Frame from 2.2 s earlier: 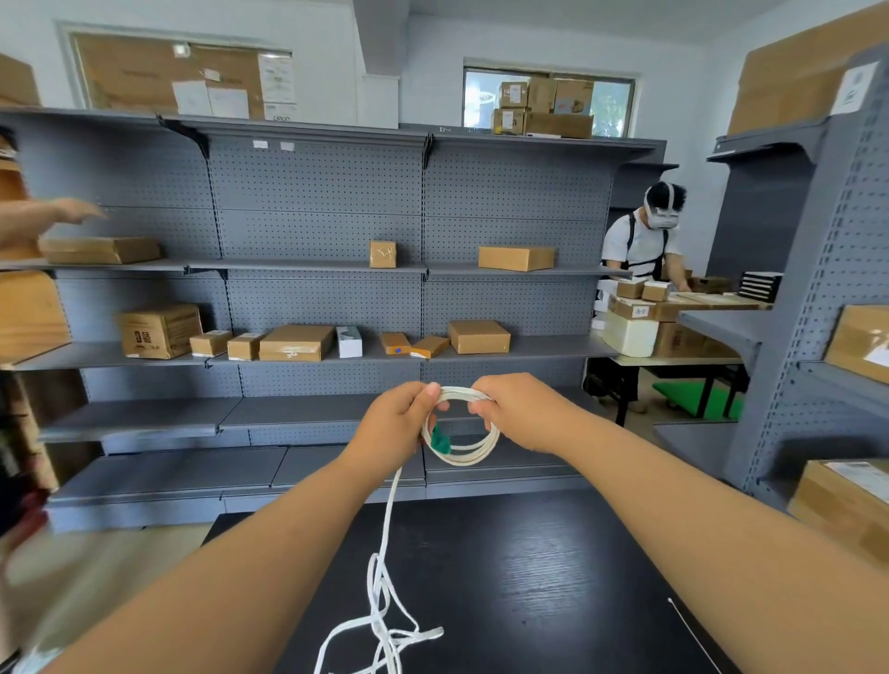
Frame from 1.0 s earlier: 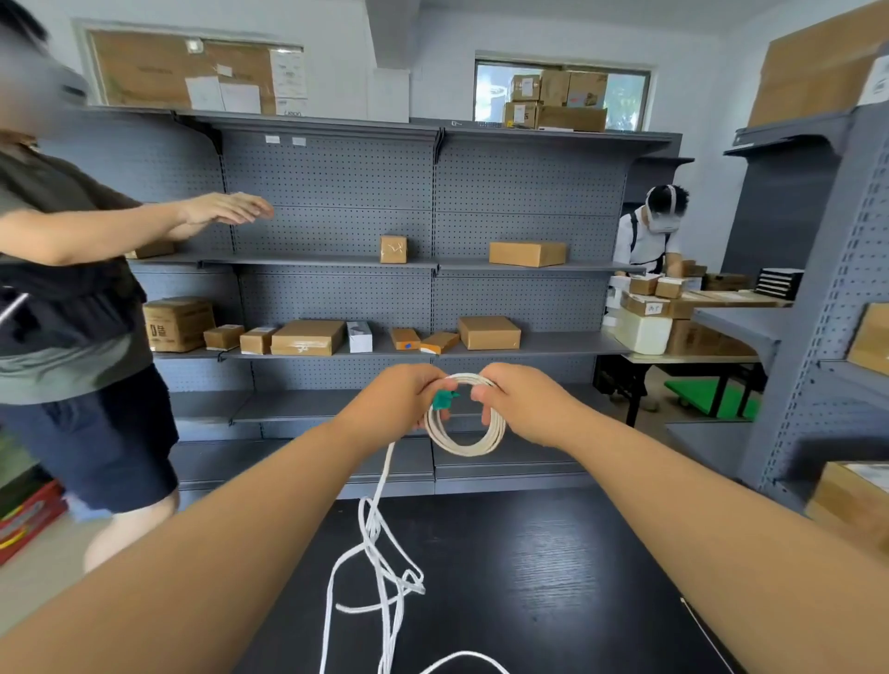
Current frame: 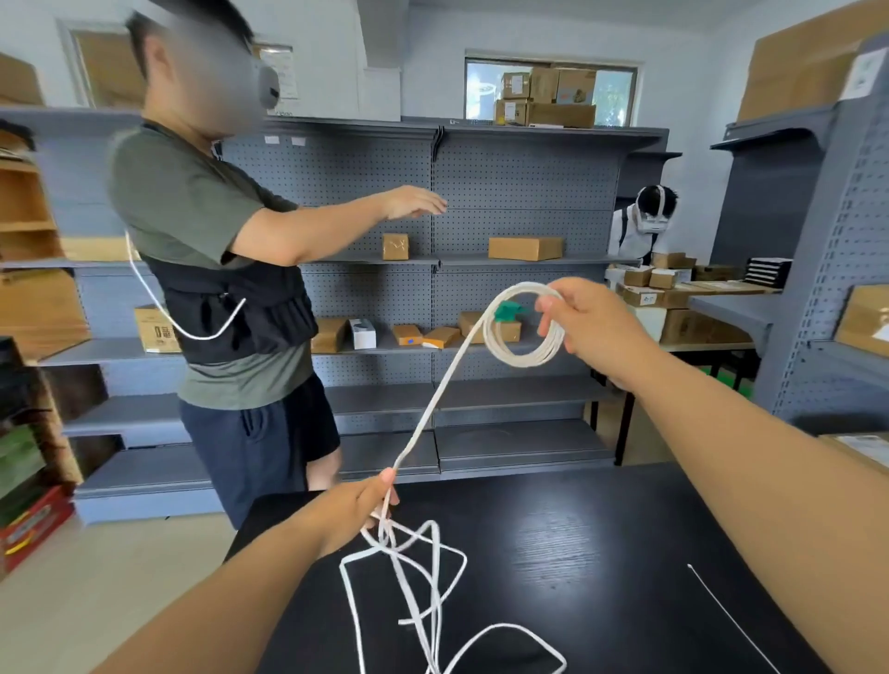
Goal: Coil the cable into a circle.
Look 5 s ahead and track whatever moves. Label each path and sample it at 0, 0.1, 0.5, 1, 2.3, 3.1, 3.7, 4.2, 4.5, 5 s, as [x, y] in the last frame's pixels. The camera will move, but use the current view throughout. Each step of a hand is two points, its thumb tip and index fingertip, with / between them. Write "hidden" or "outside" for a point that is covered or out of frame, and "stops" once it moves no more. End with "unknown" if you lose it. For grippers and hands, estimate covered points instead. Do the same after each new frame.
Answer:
white cable with green connector: [524, 325] [531, 315] [481, 371] [483, 369] [454, 382] [439, 395] [449, 402] [452, 404] [457, 403] [448, 392]
left hand: [388, 465]/[400, 505] [362, 471]/[369, 526] [400, 351]/[449, 407] [443, 346]/[471, 368] [424, 365]/[435, 393] [427, 370]/[423, 390] [435, 374]/[422, 396] [446, 370]/[432, 396] [464, 402]/[443, 394] [414, 360]/[424, 384]
right hand: [541, 295]/[533, 314] [551, 286]/[539, 302] [495, 336]/[495, 360] [512, 348]/[496, 358] [478, 363]/[467, 384] [455, 369]/[454, 385] [463, 378]/[460, 373] [463, 378]/[468, 379] [472, 377]/[474, 386] [467, 376]/[463, 380]

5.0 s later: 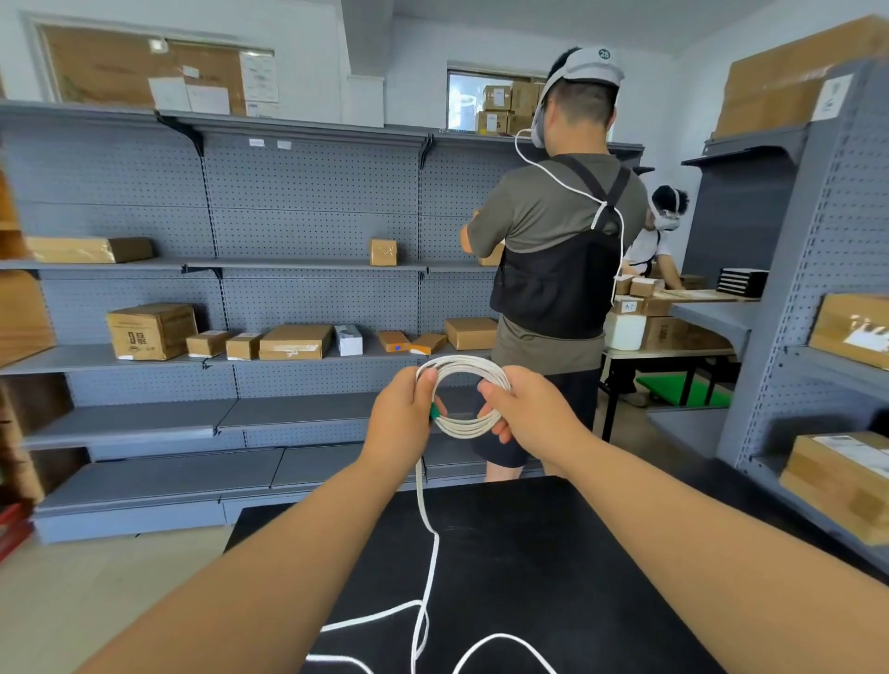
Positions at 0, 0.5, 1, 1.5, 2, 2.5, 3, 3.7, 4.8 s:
white cable with green connector: [463, 396] [464, 422] [462, 392] [458, 421] [451, 446] [458, 438] [469, 392] [464, 413] [470, 414]
left hand: [429, 364]/[437, 388] [451, 384]/[436, 406] [437, 369]/[453, 399] [457, 388]/[438, 413] [461, 424]/[436, 433] [469, 413]/[451, 427] [450, 367]/[452, 396] [461, 382]/[444, 404] [465, 386]/[449, 397]
right hand: [482, 379]/[476, 384] [473, 406]/[485, 417] [479, 382]/[480, 392] [464, 400]/[465, 398] [466, 413]/[453, 389] [474, 404]/[453, 375] [496, 376]/[485, 354] [487, 393]/[484, 383] [480, 382]/[500, 397]

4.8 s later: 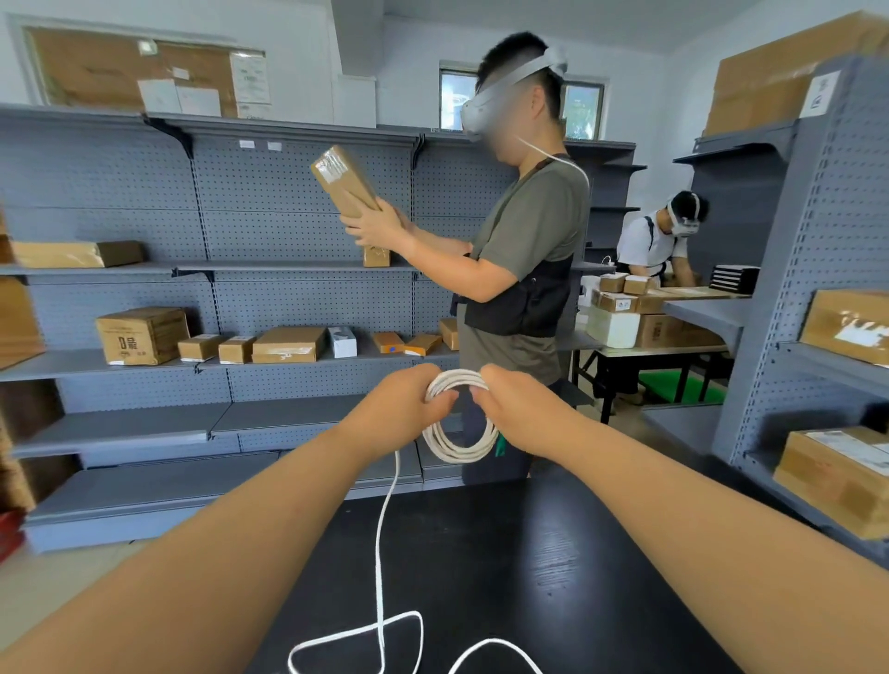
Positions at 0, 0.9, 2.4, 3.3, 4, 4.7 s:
white cable with green connector: [460, 417] [454, 398] [438, 409] [457, 375] [455, 427] [463, 415]
left hand: [455, 389]/[438, 400] [439, 369]/[423, 394] [422, 343]/[411, 380] [426, 347]/[444, 367] [462, 387]/[441, 391] [454, 399]/[448, 407]
right hand: [470, 385]/[490, 400] [468, 387]/[467, 396] [449, 391]/[461, 408] [471, 383]/[466, 393] [459, 380]/[465, 389] [474, 368]/[474, 396]

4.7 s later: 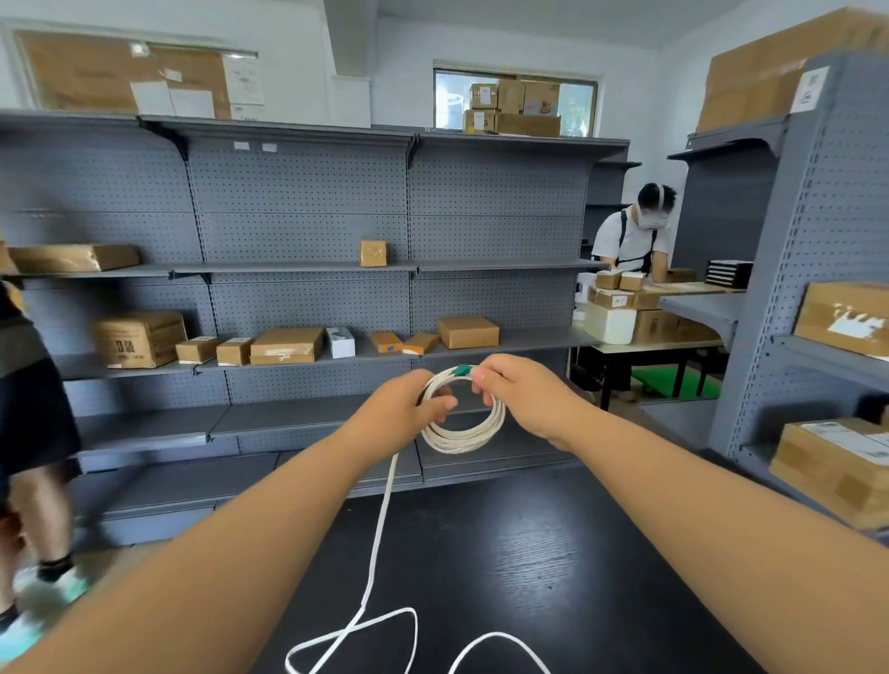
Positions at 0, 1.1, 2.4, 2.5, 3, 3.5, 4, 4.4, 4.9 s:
white cable with green connector: [461, 410] [455, 405] [452, 421] [451, 416] [452, 431] [457, 412] [450, 418] [447, 438] [447, 419]
left hand: [452, 395]/[447, 402] [434, 382]/[437, 401] [442, 399]/[419, 406] [438, 400]/[419, 412] [444, 403]/[425, 408] [458, 397]/[428, 383] [428, 391]/[417, 414] [439, 405]/[422, 406] [429, 392]/[416, 415]
right hand: [471, 364]/[472, 391] [478, 375]/[481, 390] [473, 385]/[481, 393] [474, 381]/[484, 392] [476, 401]/[477, 402] [495, 396]/[497, 397] [474, 403]/[483, 402] [466, 414]/[467, 413] [468, 406]/[470, 413]

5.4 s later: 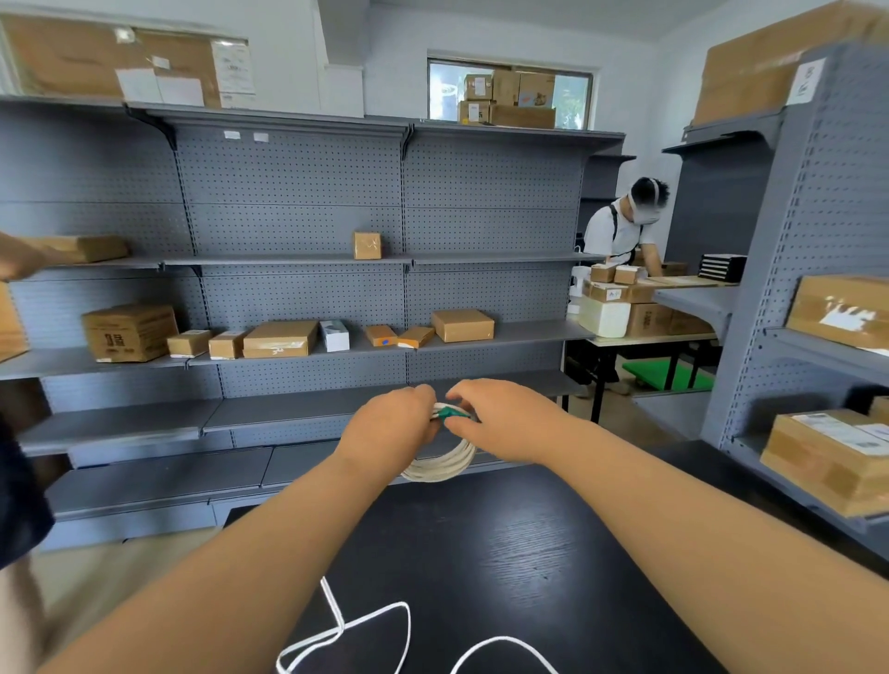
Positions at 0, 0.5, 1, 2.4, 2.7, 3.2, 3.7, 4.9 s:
white cable with green connector: [439, 443] [443, 424] [443, 429] [436, 413] [440, 413] [442, 410] [438, 411] [445, 415]
left hand: [437, 411]/[417, 403] [424, 406]/[407, 409] [431, 401]/[416, 405] [429, 373]/[427, 394] [431, 372]/[428, 398] [427, 384]/[421, 408] [429, 389]/[417, 407] [430, 367]/[442, 387]
right hand: [444, 419]/[446, 398] [450, 391]/[449, 393] [457, 401]/[462, 400] [448, 392]/[450, 399] [450, 388]/[453, 397] [458, 388]/[457, 402] [458, 388]/[467, 402] [483, 390]/[475, 391]

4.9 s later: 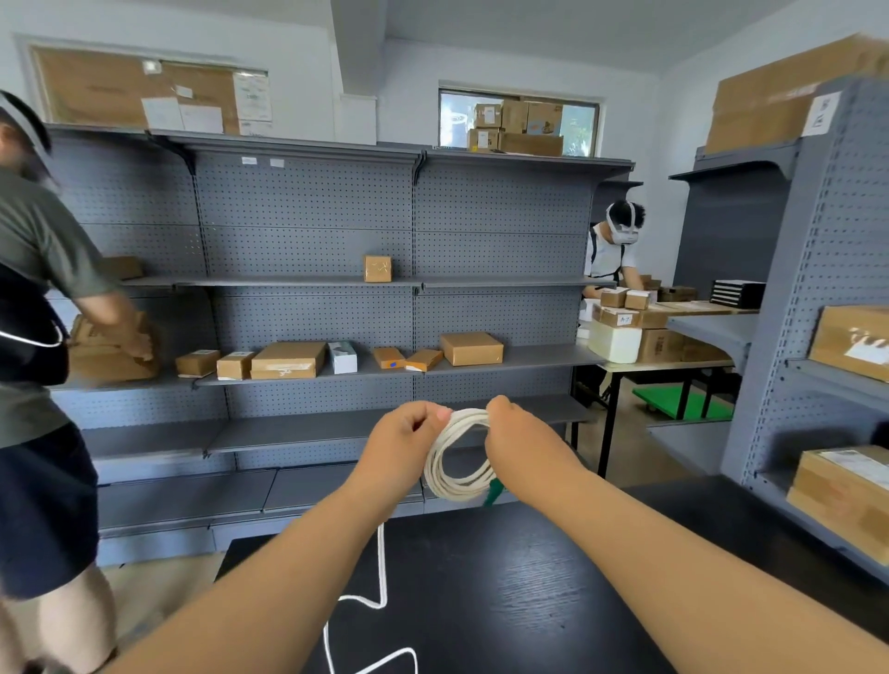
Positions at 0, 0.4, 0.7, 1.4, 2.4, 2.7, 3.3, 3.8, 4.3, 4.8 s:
white cable with green connector: [461, 454] [477, 415] [473, 413] [484, 430] [509, 439] [513, 464] [515, 448] [517, 461] [512, 459] [506, 468]
left hand: [446, 403]/[459, 426] [438, 391]/[460, 400] [447, 393]/[457, 393] [474, 384]/[457, 398] [504, 415]/[497, 431] [495, 430]/[485, 437] [489, 430]/[487, 441] [493, 429]/[483, 434] [480, 424]/[472, 439] [475, 427]/[473, 435]
right hand: [500, 427]/[493, 429] [504, 403]/[501, 412] [499, 412]/[492, 418] [493, 416]/[498, 417] [529, 432]/[529, 441] [531, 449]/[533, 440] [538, 423]/[536, 428] [535, 424]/[537, 428] [518, 445]/[523, 431] [516, 447]/[530, 460]

